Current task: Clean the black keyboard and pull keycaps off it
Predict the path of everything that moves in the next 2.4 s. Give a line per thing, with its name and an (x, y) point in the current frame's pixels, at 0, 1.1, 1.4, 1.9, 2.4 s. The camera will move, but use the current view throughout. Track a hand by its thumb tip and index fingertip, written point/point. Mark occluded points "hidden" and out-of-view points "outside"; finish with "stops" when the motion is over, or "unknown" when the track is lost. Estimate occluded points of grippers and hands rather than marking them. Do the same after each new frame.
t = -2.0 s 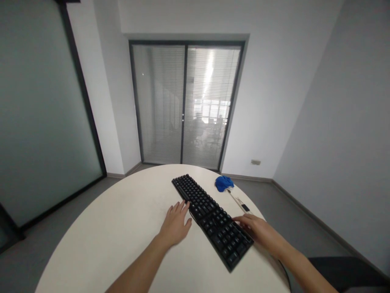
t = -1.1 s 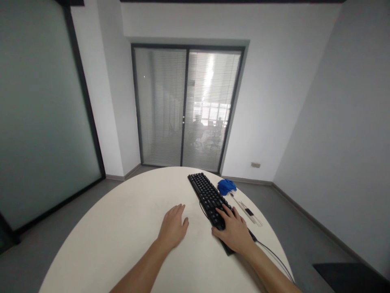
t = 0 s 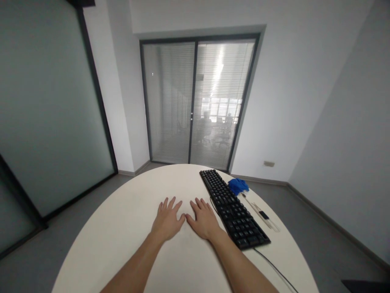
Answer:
black keyboard: (230, 204) (230, 204) (230, 204) (228, 205) (215, 209)

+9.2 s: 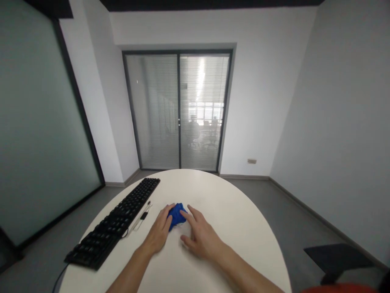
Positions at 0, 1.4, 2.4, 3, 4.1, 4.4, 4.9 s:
blue cloth: (177, 215) (157, 187) stops
left hand: (169, 216)/(173, 206) (143, 208)/(147, 201) (175, 209)/(174, 200) (174, 212)/(173, 202) stops
right hand: (186, 241)/(182, 214) (184, 200)/(187, 189) (189, 208)/(191, 198) stops

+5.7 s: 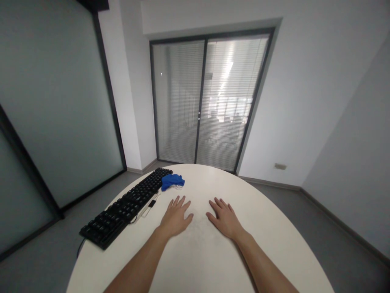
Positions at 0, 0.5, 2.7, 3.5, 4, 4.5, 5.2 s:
black keyboard: (134, 202) (134, 202) (132, 202) (131, 202) (164, 218) (196, 224) (216, 237)
right hand: (208, 214)/(210, 201) (209, 214)/(211, 201) (209, 214)/(211, 202) (211, 215)/(212, 203) (202, 216)/(196, 204) (212, 205)/(205, 196) (225, 229)/(209, 210)

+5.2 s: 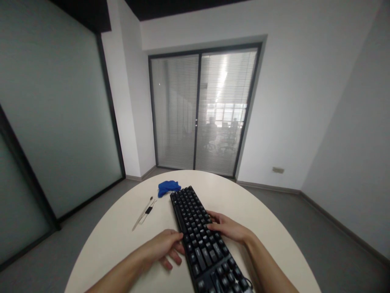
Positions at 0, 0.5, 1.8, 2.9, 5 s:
black keyboard: (200, 235) (193, 240) (194, 245) (203, 221) (208, 220)
left hand: (188, 234)/(186, 246) (180, 212)/(183, 207) (171, 218)/(174, 209) (178, 224)/(179, 212) (171, 187)/(171, 185)
right hand: (208, 227)/(197, 212) (200, 233)/(190, 218) (200, 288)/(187, 222) unknown

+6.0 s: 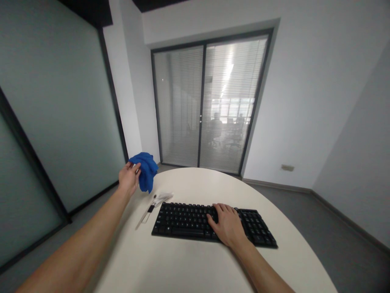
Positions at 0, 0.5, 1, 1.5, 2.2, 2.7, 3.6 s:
blue cloth: (145, 168) (144, 194) (136, 197) stops
crumpled white wipe: (164, 197) (164, 197) (168, 199) (166, 196) (171, 209) stops
left hand: (140, 164)/(137, 159) (140, 192)/(141, 182) (162, 202)/(170, 197) (163, 192)/(167, 190) (166, 210)/(171, 206) stops

